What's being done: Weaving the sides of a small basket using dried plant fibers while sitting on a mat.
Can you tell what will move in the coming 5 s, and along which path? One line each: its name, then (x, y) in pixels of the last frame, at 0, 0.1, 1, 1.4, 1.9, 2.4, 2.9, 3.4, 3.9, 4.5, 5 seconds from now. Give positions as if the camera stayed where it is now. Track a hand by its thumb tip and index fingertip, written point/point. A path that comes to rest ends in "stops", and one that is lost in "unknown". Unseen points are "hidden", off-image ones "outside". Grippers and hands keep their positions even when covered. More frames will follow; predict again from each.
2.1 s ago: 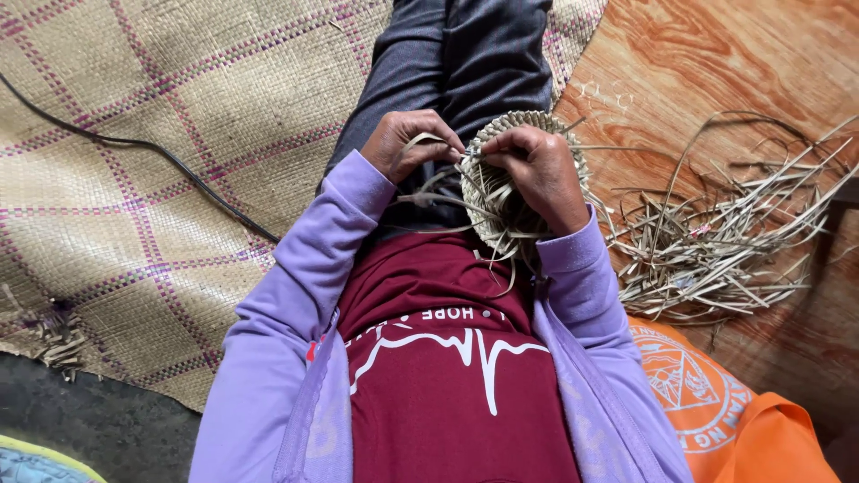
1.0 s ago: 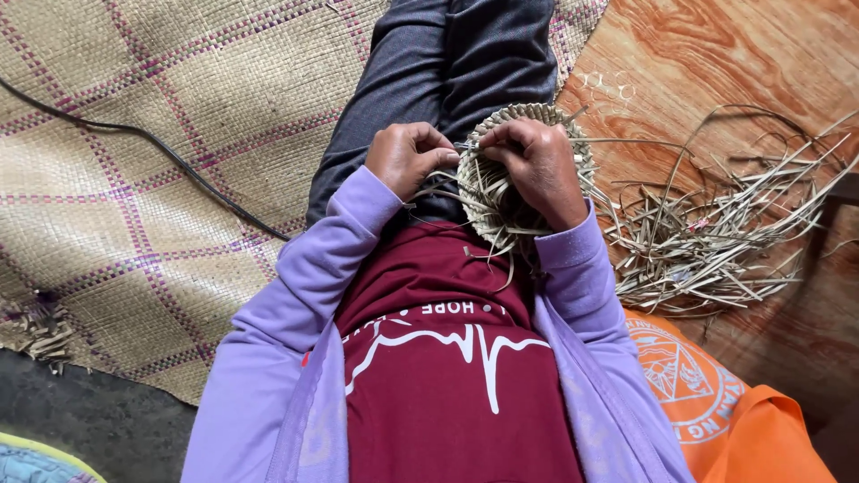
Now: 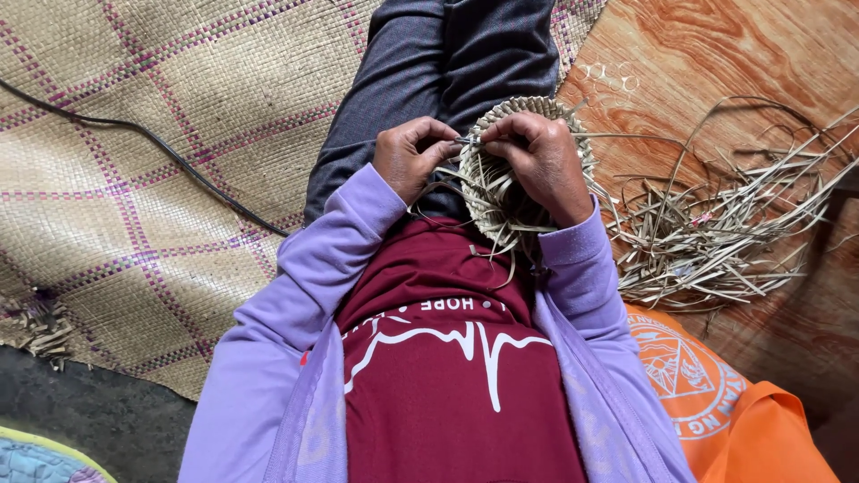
white-handled metal weaving tool: (526, 148) (525, 148) (528, 146) (527, 147) (525, 152) (533, 158) (565, 158) (584, 172) (611, 188) (620, 198) hidden
left hand: (460, 146)/(458, 139) (462, 146)/(458, 138) (464, 141)/(462, 140) (462, 153)/(468, 143) (463, 156)/(466, 145) (461, 155)/(463, 150) (477, 171)/(466, 154) (465, 141)/(456, 137) (463, 142)/(454, 138) stops
right hand: (485, 148)/(487, 140) (485, 147)/(486, 140) (483, 147)/(485, 143) (482, 149)/(488, 144) (481, 152)/(485, 148) (495, 154)/(497, 153) (525, 152)/(526, 151) (539, 163)/(540, 164) (568, 178)/(567, 175) (577, 189)/(575, 183) (578, 190)/(577, 183)

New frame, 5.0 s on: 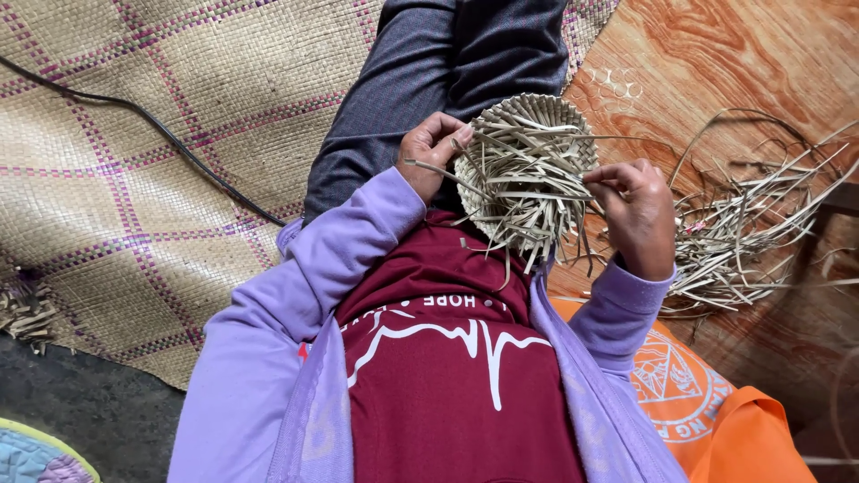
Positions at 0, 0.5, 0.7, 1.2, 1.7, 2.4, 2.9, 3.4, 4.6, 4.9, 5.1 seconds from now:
white-handled metal weaving tool: hidden hidden hidden hidden hidden (545, 156) (541, 137) hidden (566, 149) stops
left hand: (471, 129)/(469, 128) (450, 115)/(469, 127) (463, 109)/(464, 107) (469, 181)/(469, 150) (469, 135)/(469, 124) (466, 138)/(471, 121) (471, 145)/(478, 126) (472, 136)/(466, 126) (471, 144)/(483, 129) (478, 146)/(482, 117) (474, 145)/(484, 120)
right hand: (587, 190)/(587, 182) (727, 165)/(743, 154) (596, 175)/(609, 175) (511, 145)/(511, 132) (508, 152)/(508, 143) (510, 144)/(510, 142) (502, 139)/(504, 138) (508, 141)/(503, 133) (524, 138)/(526, 140) stops

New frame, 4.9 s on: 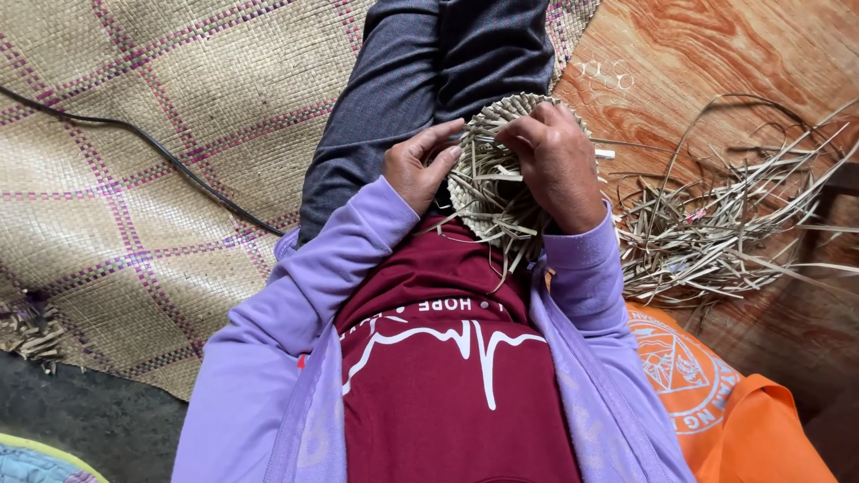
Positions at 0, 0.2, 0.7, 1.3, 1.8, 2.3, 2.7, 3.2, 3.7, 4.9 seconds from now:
small woven fiber basket: (518, 169) (519, 169) (518, 170) (522, 178) (525, 184) (527, 183) (528, 184) (539, 176) (529, 169) (526, 167)
left hand: (462, 152)/(464, 123) (459, 150)/(466, 125) (463, 150)/(466, 121) (467, 150)/(470, 114) (480, 134)/(484, 125) (487, 154)/(485, 124) (486, 151)/(487, 126) (478, 134)/(479, 126) (469, 145)/(469, 123) (462, 149)/(470, 132)
right hand: (504, 140)/(505, 140) (503, 141)/(505, 142) (506, 141)/(507, 140) (514, 143)/(515, 138) (518, 136)/(523, 128) (505, 149)/(518, 139) (515, 150)/(521, 138) (510, 150)/(500, 128) (509, 148)/(506, 139) (503, 144)/(502, 142)

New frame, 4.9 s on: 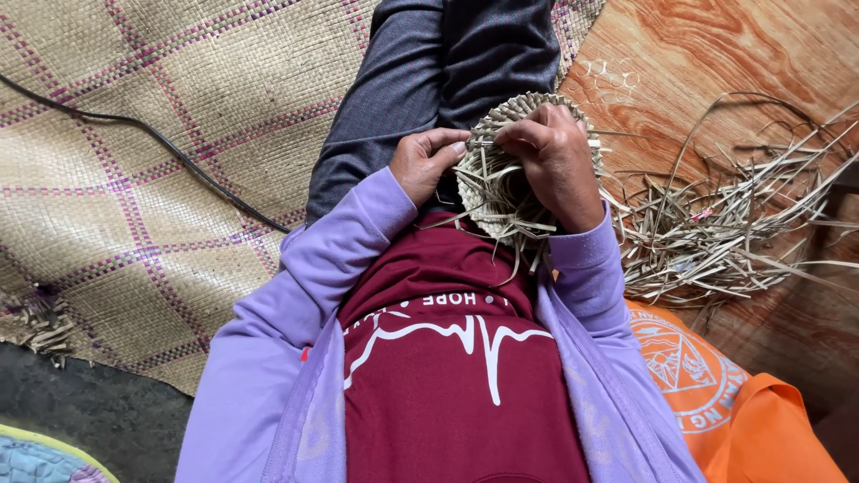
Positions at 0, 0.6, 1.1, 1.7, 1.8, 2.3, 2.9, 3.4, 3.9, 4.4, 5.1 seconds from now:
small woven fiber basket: (525, 168) (527, 168) (526, 169) (525, 168) (526, 168) (526, 171) (515, 174) (517, 173) (515, 161) (506, 157) (504, 159)
left hand: (462, 150)/(471, 133) (462, 140)/(466, 138) (466, 119)/(467, 115) (455, 148)/(452, 143) (455, 150)/(454, 146) (465, 144)/(463, 129) (465, 159)/(453, 128) (445, 156)/(442, 158) (547, 180)/(553, 168) (454, 142)/(428, 139) (454, 139)/(452, 127)
right hand: (502, 145)/(501, 143) (500, 144)/(499, 137) (500, 145)/(501, 136) (499, 142)/(499, 137) (499, 142)/(499, 137) (497, 147)/(497, 142) (481, 150)/(479, 148) (505, 145)/(487, 151) (498, 141)/(491, 134) (498, 132)/(486, 126) (496, 132)/(483, 128)

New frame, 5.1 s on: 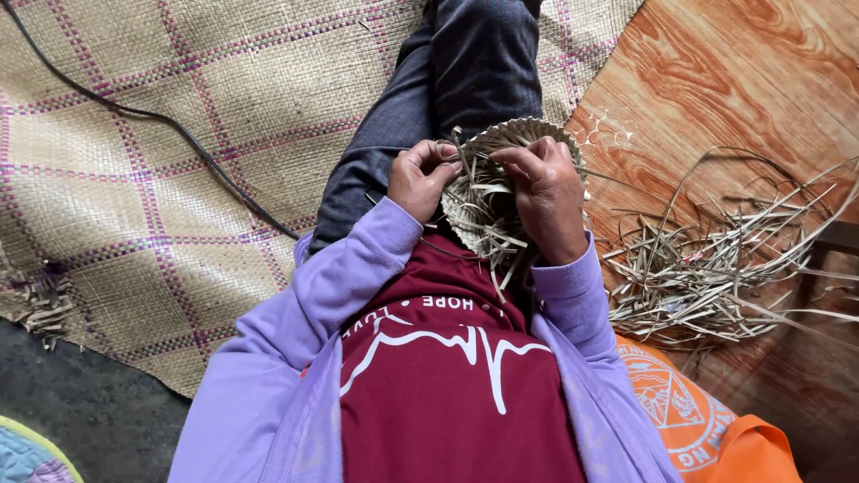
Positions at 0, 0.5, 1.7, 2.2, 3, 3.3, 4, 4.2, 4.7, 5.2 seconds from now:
left hand: (465, 167)/(464, 156) (463, 165)/(459, 158) (490, 163)/(474, 144) (483, 156)/(472, 147) (481, 155)/(474, 147) (481, 154)/(474, 146) (482, 154)/(477, 150) (462, 142)/(459, 141) (491, 162)/(480, 147) (492, 161)/(484, 150)
right hand: (507, 164)/(495, 159) (508, 173)/(499, 166) (511, 166)/(500, 161) (527, 175)/(512, 173) (543, 198)/(534, 191) (545, 201)/(537, 193) (559, 209)/(553, 195) (610, 220)/(598, 212) (516, 151)/(531, 149) (524, 159)/(535, 162)

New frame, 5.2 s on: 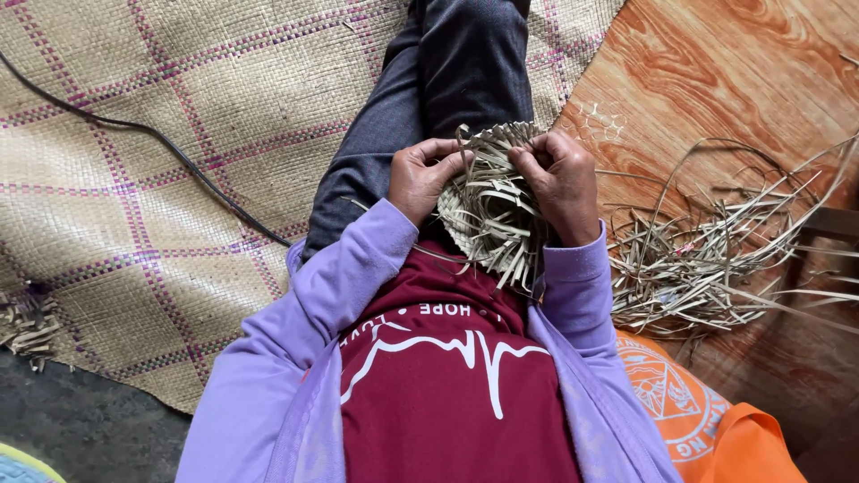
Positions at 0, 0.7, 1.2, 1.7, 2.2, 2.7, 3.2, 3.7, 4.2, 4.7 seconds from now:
left hand: (481, 157)/(472, 146) (469, 205)/(458, 232) (465, 168)/(455, 161) (466, 163)/(458, 147) (467, 161)/(466, 154) (467, 162)/(467, 155) (471, 165)/(471, 158) stops
right hand: (513, 154)/(524, 156) (512, 161)/(524, 163) (509, 161)/(520, 163) (509, 163)/(517, 154) (500, 156)/(508, 154) (516, 160)/(515, 156) (511, 155)/(515, 159) (506, 165)/(506, 162) (511, 164)/(520, 165) (506, 176)/(516, 172)

